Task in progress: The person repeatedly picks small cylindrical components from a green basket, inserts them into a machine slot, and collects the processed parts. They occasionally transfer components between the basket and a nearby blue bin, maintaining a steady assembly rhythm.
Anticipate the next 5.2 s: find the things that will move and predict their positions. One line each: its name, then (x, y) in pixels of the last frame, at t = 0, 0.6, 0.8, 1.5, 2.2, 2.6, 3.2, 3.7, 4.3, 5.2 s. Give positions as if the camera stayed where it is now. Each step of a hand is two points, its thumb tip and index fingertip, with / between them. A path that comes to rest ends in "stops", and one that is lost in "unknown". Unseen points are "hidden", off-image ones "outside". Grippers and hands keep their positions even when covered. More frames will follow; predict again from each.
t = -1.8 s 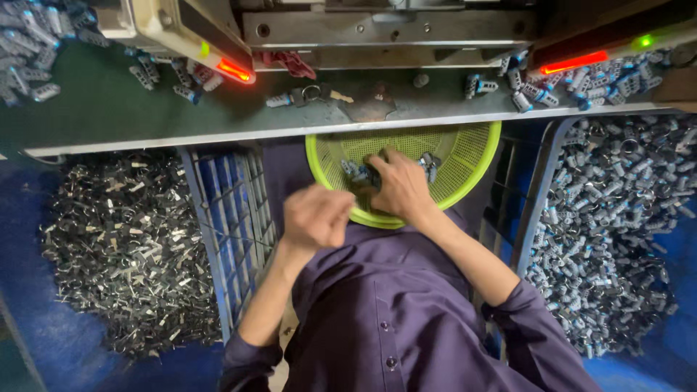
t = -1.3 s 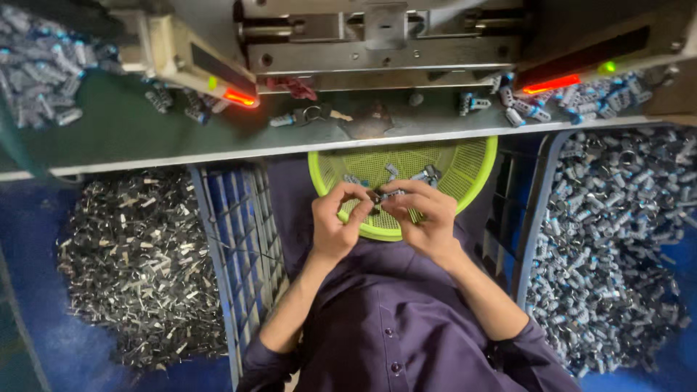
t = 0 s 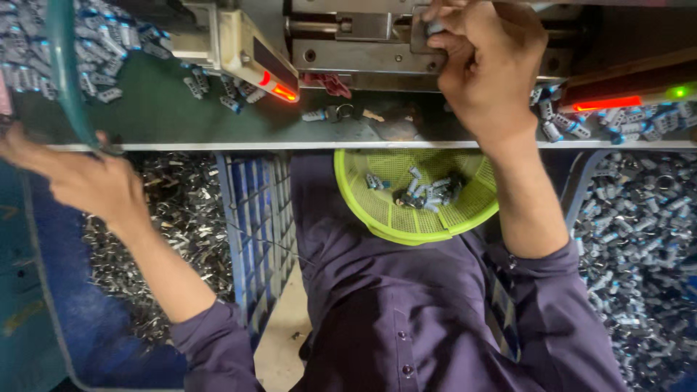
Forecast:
grey and blue lock cylinder: hidden hidden hidden (388, 200) (385, 209) (424, 163) hidden hidden hidden hidden
left hand: (95, 143)/(20, 135) (94, 117)/outside (91, 125)/outside (367, 203)/(358, 188) (361, 239)/(371, 225) (338, 250)/(342, 228) (389, 205)/(380, 189) (376, 208)/(381, 200) (396, 212)/(397, 202) (411, 226)/(407, 215)
right hand: (464, 29)/(451, 23) (459, 38)/(469, 20) (459, 44)/(530, 2) (381, 206)/(378, 194) (390, 206)/(402, 196) (423, 166)/(446, 149) (460, 55)/(447, 62) (447, 211)/(442, 205) (425, 210)/(421, 195) (434, 199)/(451, 194)

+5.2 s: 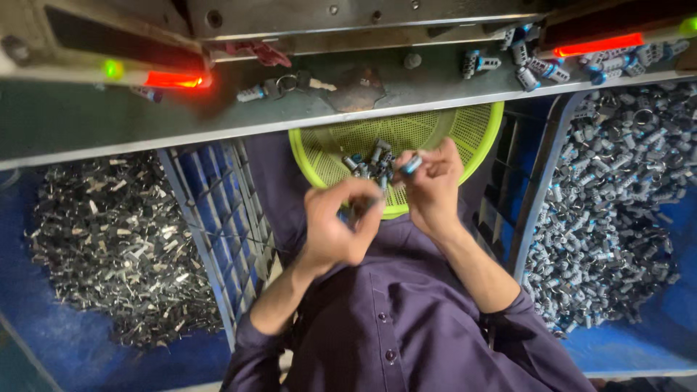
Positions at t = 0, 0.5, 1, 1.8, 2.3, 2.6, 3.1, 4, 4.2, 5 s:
grey and blue lock cylinder: (412, 164) (441, 126) (424, 76) outside hidden hidden hidden hidden hidden hidden
grey and blue lock cylinder: hidden hidden hidden hidden (364, 171) (369, 170) (354, 190) (382, 180) (411, 149) hidden
black-headed keys on a ring: hidden hidden hidden hidden (341, 175) (337, 179) (340, 210) hidden hidden hidden
left hand: (384, 204)/(378, 193) (348, 185)/(359, 197) (381, 157)/(342, 97) (365, 154)/(351, 114) (358, 178)/(347, 160) (353, 176)/(348, 168) (325, 204)/(335, 190) (325, 132)/(330, 120) (323, 130)/(333, 103) (334, 98)/(335, 93)
right hand: (407, 165)/(425, 157) (445, 118)/(479, 106) outside (418, 146)/(424, 147) (375, 177)/(370, 167) (366, 176)/(384, 160) (353, 197)/(367, 176) (385, 184)/(396, 167) (407, 144)/(440, 126) (408, 14)/outside

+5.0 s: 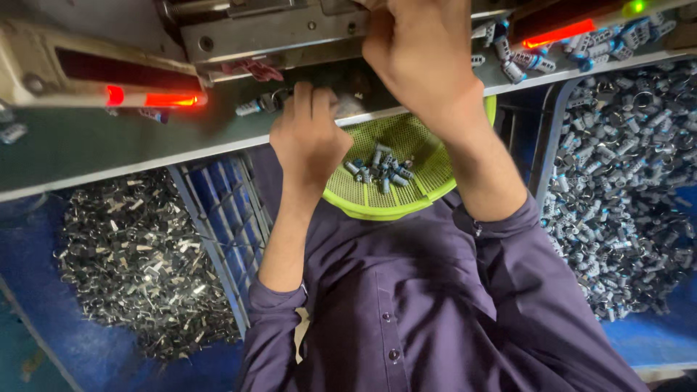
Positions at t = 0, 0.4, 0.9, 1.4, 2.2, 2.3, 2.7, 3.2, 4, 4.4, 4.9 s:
grey and blue lock cylinder: hidden hidden hidden (389, 178) (403, 171) (401, 171) hidden hidden hidden hidden hidden
grey and blue lock cylinder: hidden hidden hidden hidden hidden hidden hidden hidden (302, 172) (316, 153) outside
black-headed keys on a ring: hidden hidden hidden (347, 192) (300, 159) (306, 153) (288, 146) hidden hidden hidden hidden
left hand: (330, 107)/(330, 102) (341, 117)/(336, 109) (342, 164)/(338, 150) (367, 190)/(360, 181) (322, 125)/(292, 154) (327, 126)/(296, 153) (315, 124)/(298, 146) (281, 145)/(268, 138) (293, 176)/(285, 171) (286, 204)/(287, 195) (278, 243)/(287, 214)
right hand: (390, 21)/(362, 10) (395, 174)/(380, 168) (391, 173)/(383, 160) (389, 183)/(400, 165) (381, 168)/(399, 159) (379, 163)/(390, 160) (377, 32)/outside (347, 73)/(316, 36) (307, 172)/(297, 162) (314, 159)/(327, 145) (297, 9)/outside

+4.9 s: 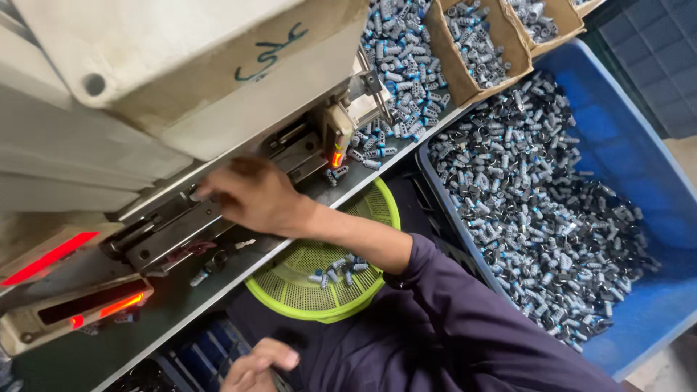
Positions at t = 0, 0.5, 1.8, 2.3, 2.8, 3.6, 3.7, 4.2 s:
left hand: (273, 382)/(271, 349) (326, 273)/(325, 256) (420, 159)/(364, 120) (379, 117)/(376, 110) (369, 125)/(368, 125) (398, 130)/(396, 115) (398, 134)/(399, 123) (427, 207)/(427, 197)
right hand: (213, 196)/(205, 188) (217, 196)/(194, 181) (363, 88)/(376, 43) unknown

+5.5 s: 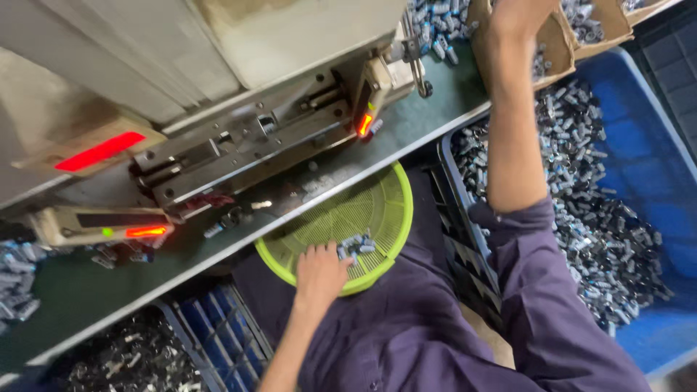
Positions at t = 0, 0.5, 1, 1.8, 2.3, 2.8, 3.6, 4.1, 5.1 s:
grey and blue lock cylinder: hidden hidden (343, 263) (338, 262) (341, 254) (360, 248) (259, 125) (262, 125) hidden
black-headed keys on a ring: hidden hidden hidden hidden hidden (335, 264) (325, 294) (303, 288) hidden
left hand: (349, 261)/(331, 251) (346, 267)/(345, 261) (342, 265)/(338, 254) (332, 259)/(327, 253) (342, 261)/(331, 248) (341, 257)/(333, 253) (333, 277)/(330, 278) (319, 273)/(323, 276) (219, 373)/(268, 325)

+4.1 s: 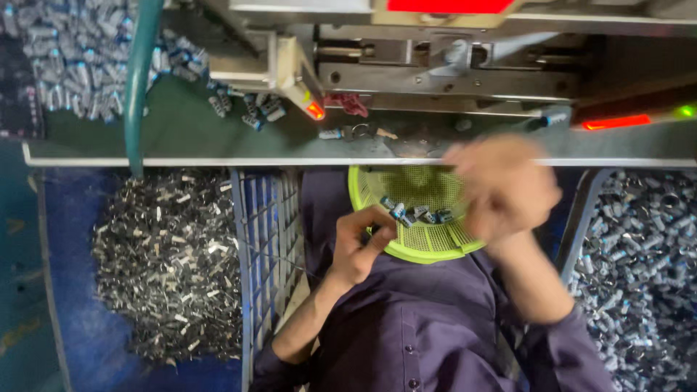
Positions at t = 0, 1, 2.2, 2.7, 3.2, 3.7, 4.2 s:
grey and blue lock cylinder: hidden (443, 186) (457, 50) hidden hidden hidden hidden
left hand: (394, 228)/(393, 231) (285, 271)/(334, 250) (63, 127)/(1, 132) (288, 245)/(269, 236) (390, 235)/(387, 233) (369, 255)/(365, 255) (368, 244)/(370, 227)
right hand: (443, 176)/(446, 160) (444, 180)/(464, 176) (458, 196)/(458, 195) (426, 228)/(428, 211) (431, 235)/(420, 226) (423, 222)/(424, 218) (389, 228)/(386, 218)

